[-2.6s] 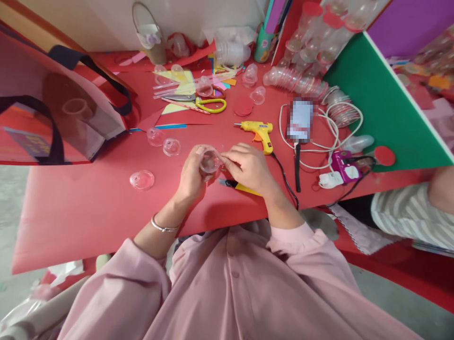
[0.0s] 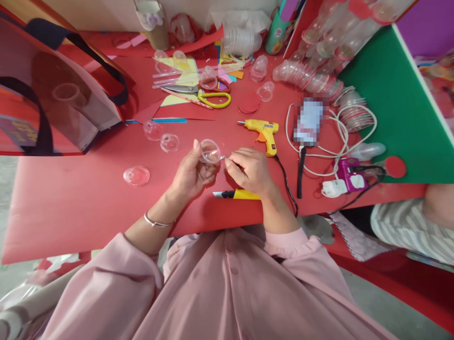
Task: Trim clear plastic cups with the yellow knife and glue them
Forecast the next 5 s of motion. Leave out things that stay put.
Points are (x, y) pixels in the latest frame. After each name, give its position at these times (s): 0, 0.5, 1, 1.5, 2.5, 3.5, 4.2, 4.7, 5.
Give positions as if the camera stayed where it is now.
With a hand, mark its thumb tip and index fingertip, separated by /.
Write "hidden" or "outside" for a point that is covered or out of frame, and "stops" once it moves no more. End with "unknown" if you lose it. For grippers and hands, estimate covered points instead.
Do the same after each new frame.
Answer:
clear plastic cup: (209, 152) (211, 154) (217, 161) (220, 164) (220, 159) stops
left hand: (198, 133)/(213, 151) (194, 133)/(214, 156) (204, 140)/(222, 155) (212, 147)/(224, 161) (217, 152)/(224, 151) (222, 154)/(224, 148) (223, 156)/(225, 148) (221, 155)/(223, 146) (225, 157)/(223, 148)
right hand: (225, 160)/(233, 173) (220, 165)/(219, 164) (225, 157)/(221, 147) (229, 154)/(221, 154) (222, 160)/(221, 168) (224, 161)/(221, 166) (226, 163)/(227, 171) (223, 162)/(220, 165) (226, 162)/(225, 169)

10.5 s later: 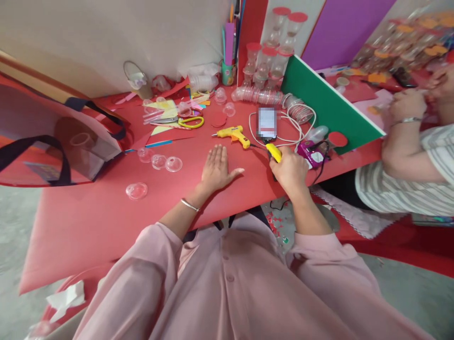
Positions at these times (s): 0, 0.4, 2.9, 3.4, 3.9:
yellow utility knife: (274, 152) (277, 150) (243, 165) (237, 162) (216, 155)
left hand: (244, 172)/(226, 149) (295, 241)/(298, 218) (258, 221)/(237, 187) (176, 161)/(164, 154) (179, 159)/(170, 154)
right hand: (273, 159)/(278, 153) (278, 156)/(281, 149) (297, 182)/(303, 165) (240, 170)/(242, 160) (219, 161)/(215, 149)

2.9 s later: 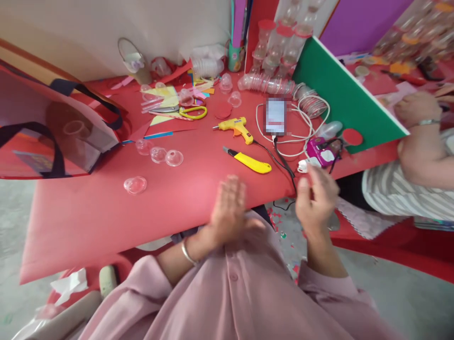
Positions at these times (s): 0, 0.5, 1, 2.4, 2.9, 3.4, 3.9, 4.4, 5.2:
yellow utility knife: (248, 161) (241, 158) (219, 151) (211, 152) (210, 153) (217, 156) stops
clear plastic cup: (174, 158) (174, 158) (176, 152) (185, 152) (185, 152) (185, 153) (186, 152) (165, 151) (187, 162)
red paper disc: (222, 110) (222, 110) (222, 110) (222, 110) (222, 110) (222, 110) (223, 101) (214, 145) hidden
left hand: (261, 222)/(241, 184) (176, 155)/(163, 146) (179, 153)/(170, 147) (178, 146)/(186, 148) (178, 147)/(186, 150) (178, 147)/(187, 149) (179, 147)/(188, 148) (159, 144)/(173, 148) (174, 150)/(188, 152)
right hand: (307, 184)/(315, 165) (245, 167)/(247, 156) (222, 156)/(218, 143) (216, 147)/(214, 142) (218, 146)/(216, 143) (232, 118)/(229, 117) (228, 107)/(217, 99) (214, 135)/(212, 136) (202, 172)/(195, 172)

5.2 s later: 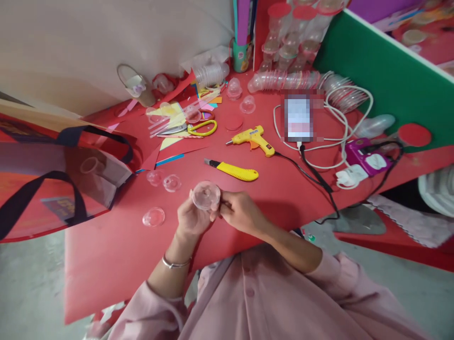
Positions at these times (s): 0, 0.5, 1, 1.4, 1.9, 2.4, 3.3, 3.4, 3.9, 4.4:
clear plastic cup: (206, 196) (201, 199) (195, 206) (178, 186) (229, 228) (181, 185) (205, 182) (207, 181) (207, 186) (207, 187)
yellow hot glue gun: (251, 137) (251, 137) (251, 137) (251, 137) (251, 137) (251, 137) (263, 122) (263, 132) (253, 150) (248, 150)
red paper disc: hidden hidden hidden (235, 197) (263, 177) (220, 189) hidden hidden hidden hidden
left hand: (190, 187)/(205, 184) (191, 191)/(209, 188) (179, 196)/(202, 190) (166, 183)/(180, 182) (211, 224)/(234, 214) (170, 183)/(180, 179) (198, 186)/(200, 174) (200, 187)/(200, 174) (198, 189)/(203, 178) (198, 186)/(206, 178)
right hand: (222, 201)/(214, 200) (221, 209)/(214, 200) (210, 224)/(209, 213) (240, 197)/(236, 193) (269, 175)/(263, 170) (245, 173)/(246, 163) (254, 146)/(267, 136) (253, 156)/(267, 141) (248, 166)/(263, 164) (246, 166)/(257, 158)

